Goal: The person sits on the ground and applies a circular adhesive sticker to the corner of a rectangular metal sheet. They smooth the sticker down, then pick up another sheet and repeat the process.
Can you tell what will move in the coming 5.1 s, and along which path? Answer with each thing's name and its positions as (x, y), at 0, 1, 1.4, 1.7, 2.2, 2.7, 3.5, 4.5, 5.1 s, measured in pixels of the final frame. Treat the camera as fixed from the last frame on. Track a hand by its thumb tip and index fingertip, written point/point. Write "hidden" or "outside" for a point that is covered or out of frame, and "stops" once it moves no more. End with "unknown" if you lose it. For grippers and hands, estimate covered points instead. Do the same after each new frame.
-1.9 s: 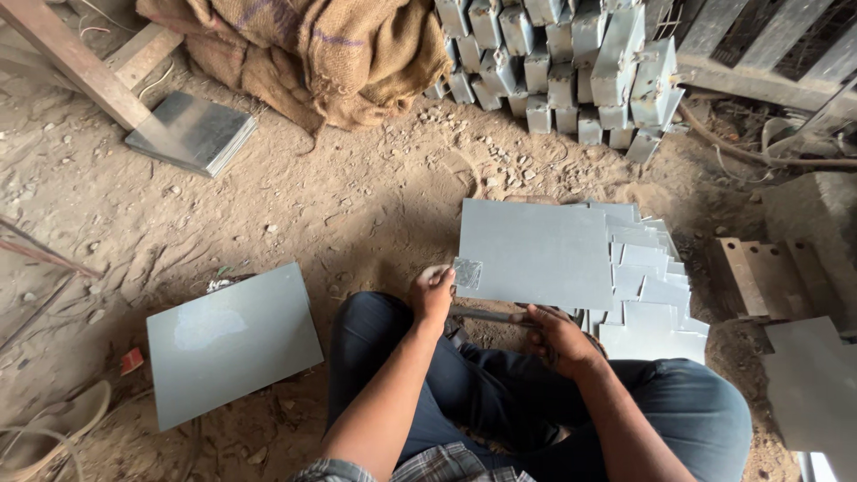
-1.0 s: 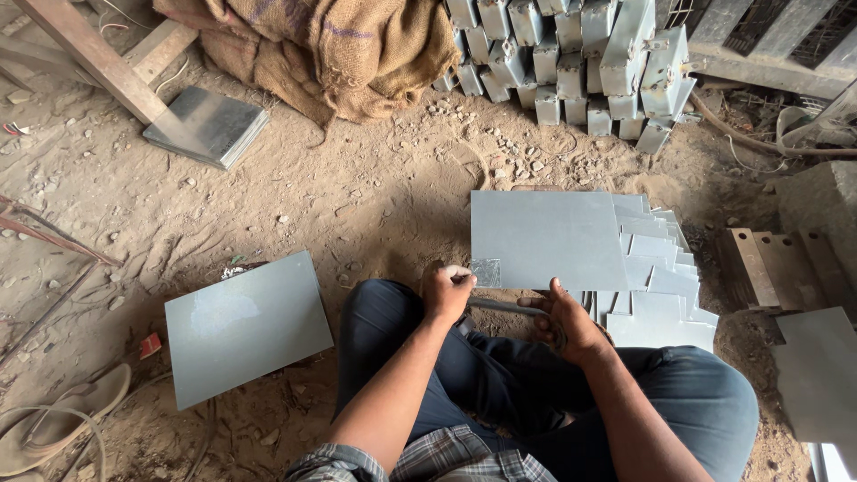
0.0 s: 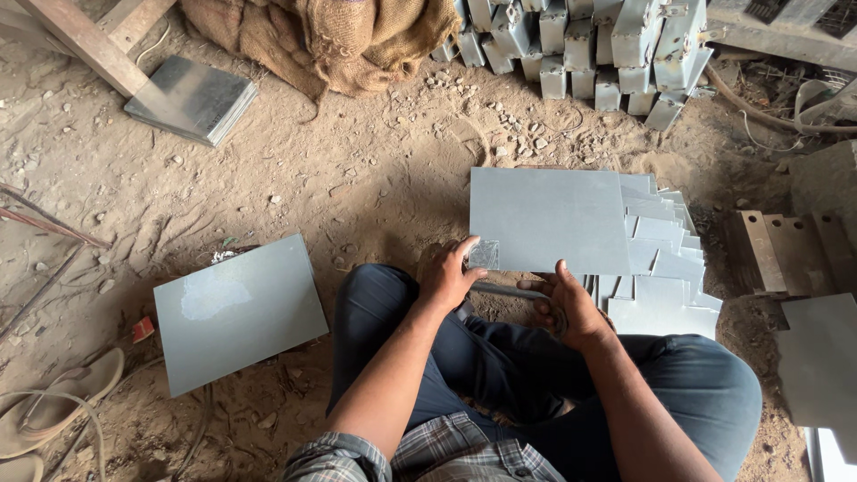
round metal disc with center hole: hidden (593, 284) (632, 295) (631, 299) (621, 286) (620, 285) (619, 285) (563, 272) (526, 273)
left hand: (486, 272)/(476, 236) (481, 268)/(466, 248) (478, 263)/(465, 250) (479, 263)/(466, 252) (485, 267)/(463, 254) (485, 265)/(464, 254) (483, 264)/(464, 246) (481, 237)/(478, 244) (482, 231)/(487, 238)
right hand: (565, 259)/(528, 277) (608, 269)/(591, 274) (662, 277)/(638, 268) (661, 279)/(639, 271) (650, 274)/(631, 271) (651, 272)/(630, 268) (648, 273)/(628, 269) (564, 275)/(565, 265) (524, 279)/(537, 258)

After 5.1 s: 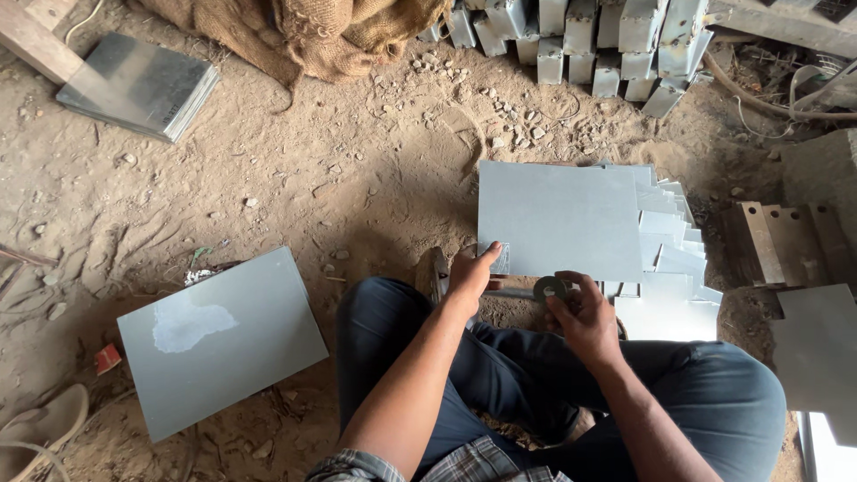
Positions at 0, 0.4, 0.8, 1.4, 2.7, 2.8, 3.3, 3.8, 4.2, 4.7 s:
round metal disc with center hole: (550, 292) (525, 271) (520, 265) (518, 263) (519, 245) (517, 256) (520, 265) (521, 255) stops
right hand: (550, 298)/(560, 275) (524, 276)/(531, 252) (515, 272)/(522, 247) (516, 267)/(520, 246) (517, 239)/(523, 228) (517, 252)/(521, 242) (520, 259)/(524, 250) (517, 257)/(525, 238) stops

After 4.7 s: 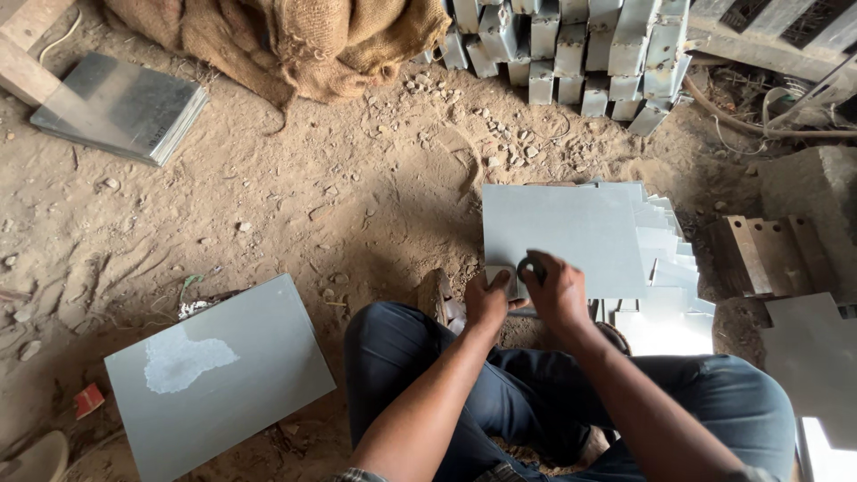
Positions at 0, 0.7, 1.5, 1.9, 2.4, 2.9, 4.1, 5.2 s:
round metal disc with center hole: (530, 269) (519, 248) (486, 251) (485, 252) (484, 251) (477, 256) (511, 250) (571, 267)
right hand: (526, 268)/(529, 252) (523, 251)/(521, 244) (489, 256)/(486, 248) (487, 256)/(484, 250) (488, 260)/(483, 253) (478, 261)/(474, 256) (505, 255)/(507, 249) (567, 275)/(568, 269)

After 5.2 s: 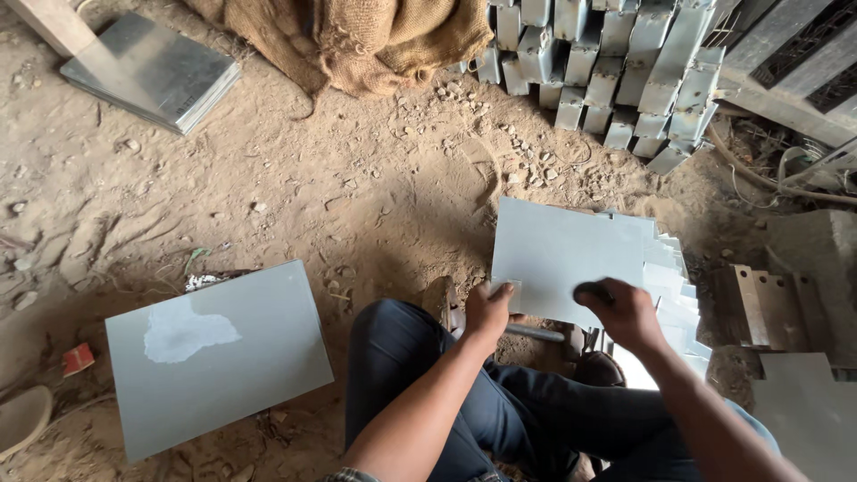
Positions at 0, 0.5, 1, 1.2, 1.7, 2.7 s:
rectangular grey metal sheet: (568, 262) (587, 270) (585, 264) (591, 265) (574, 275) (570, 269)
small square metal template: (505, 293) (497, 296) (534, 301) (522, 285) (510, 317) (520, 311)
round metal disc with center hole: (589, 293) (605, 340) (617, 319) (606, 325) (625, 326) (625, 327)
left hand: (511, 282)/(516, 286) (517, 298)/(513, 296) (545, 299)/(536, 291) (527, 272)/(510, 254) (517, 307)/(505, 307) (512, 308)/(506, 302)
right hand: (584, 300)/(585, 294) (616, 345)/(605, 338) (623, 319)/(610, 313) (611, 325)/(604, 322) (629, 324)/(616, 316) (630, 329)/(621, 322)

